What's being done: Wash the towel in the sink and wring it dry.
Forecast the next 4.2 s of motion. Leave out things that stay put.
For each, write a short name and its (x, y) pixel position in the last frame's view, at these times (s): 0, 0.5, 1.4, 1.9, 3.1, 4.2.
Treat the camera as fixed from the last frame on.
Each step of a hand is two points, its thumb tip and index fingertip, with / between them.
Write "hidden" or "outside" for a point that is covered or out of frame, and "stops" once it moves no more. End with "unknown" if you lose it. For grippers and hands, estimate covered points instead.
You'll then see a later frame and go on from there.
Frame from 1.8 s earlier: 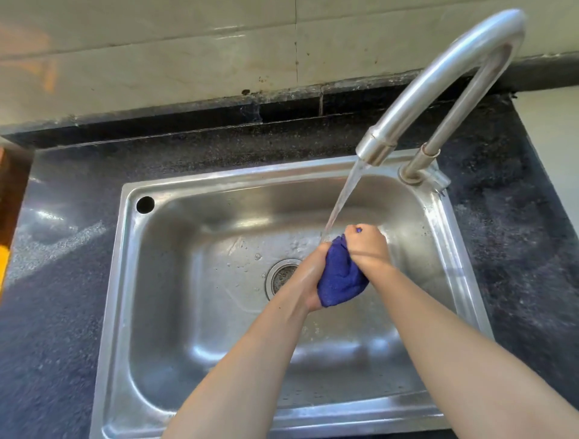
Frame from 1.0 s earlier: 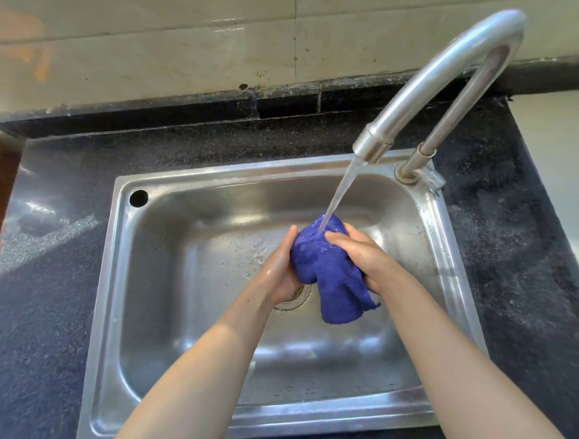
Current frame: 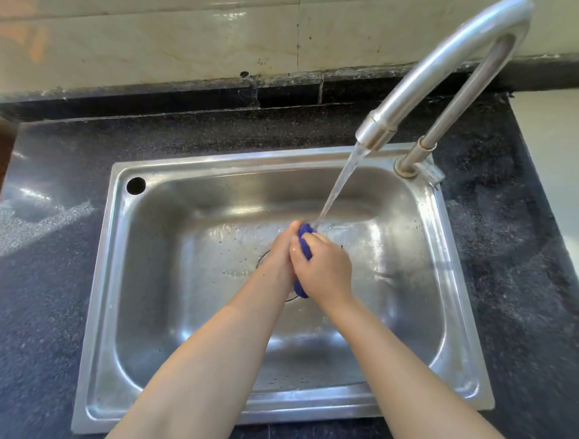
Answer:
blue towel: (303, 258) (313, 257) (316, 270) (310, 267) (303, 249) (306, 257)
left hand: (305, 228)/(304, 236) (295, 219)/(305, 233) (316, 238)/(325, 248) (312, 236)/(321, 247) (286, 220)/(300, 229) (305, 225)/(316, 237)
right hand: (296, 236)/(305, 259) (313, 237)/(305, 236) (320, 220)/(322, 237) (308, 228)/(311, 251) (320, 214)/(324, 226) (315, 222)/(325, 247)

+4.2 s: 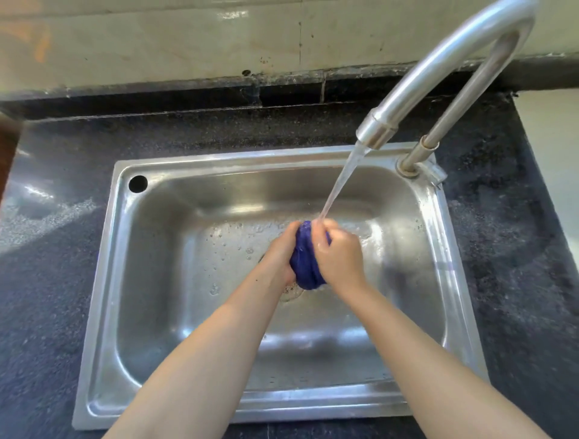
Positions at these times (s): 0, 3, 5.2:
blue towel: (307, 256) (322, 250) (320, 248)
left hand: (307, 224)/(317, 236) (307, 235)/(319, 240) (307, 226)/(302, 235)
right hand: (316, 221)/(326, 246) (337, 209)/(333, 219) (334, 224)/(330, 226)

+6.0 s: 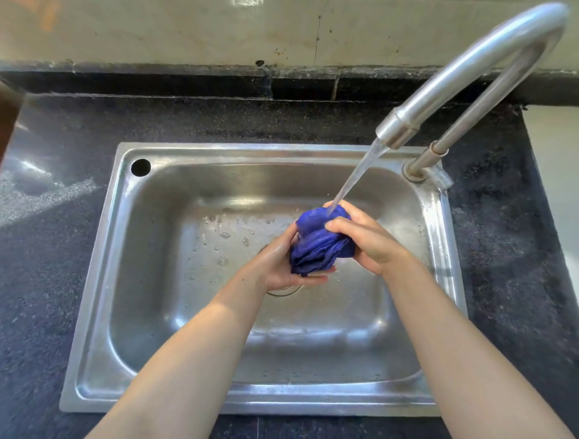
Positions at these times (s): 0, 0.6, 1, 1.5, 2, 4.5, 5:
blue towel: (319, 240) (318, 227) (307, 250) (320, 244) (319, 252) (320, 259) (325, 241)
left hand: (309, 223)/(327, 241) (331, 219)/(337, 237) (306, 230)/(310, 238) (298, 211)/(311, 224) (307, 209)/(311, 210) (313, 240)/(319, 238) (322, 232)/(329, 227)
right hand: (323, 227)/(319, 214) (308, 215)/(316, 227) (293, 246)/(306, 258) (336, 223)/(343, 237) (310, 237)/(314, 232) (338, 228)/(343, 228) (431, 188)/(442, 177)

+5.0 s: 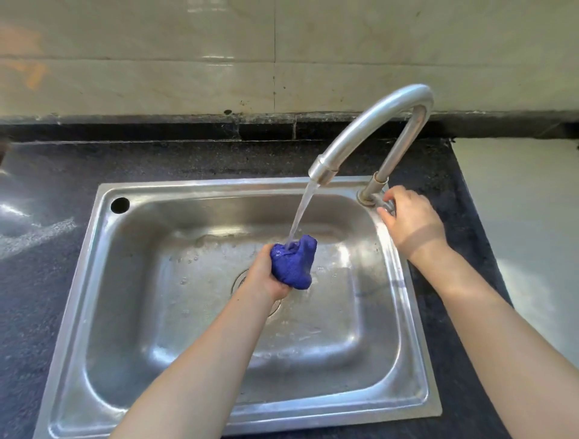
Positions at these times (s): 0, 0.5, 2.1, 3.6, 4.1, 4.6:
blue towel: (294, 262) (289, 271) (272, 282) hidden (285, 326) (268, 278)
left hand: (290, 254)/(296, 249) (282, 250)/(291, 255) (273, 344)/(264, 342) unknown
right hand: (380, 210)/(388, 200) (360, 225)/(375, 202) (254, 257)/(256, 266) unknown

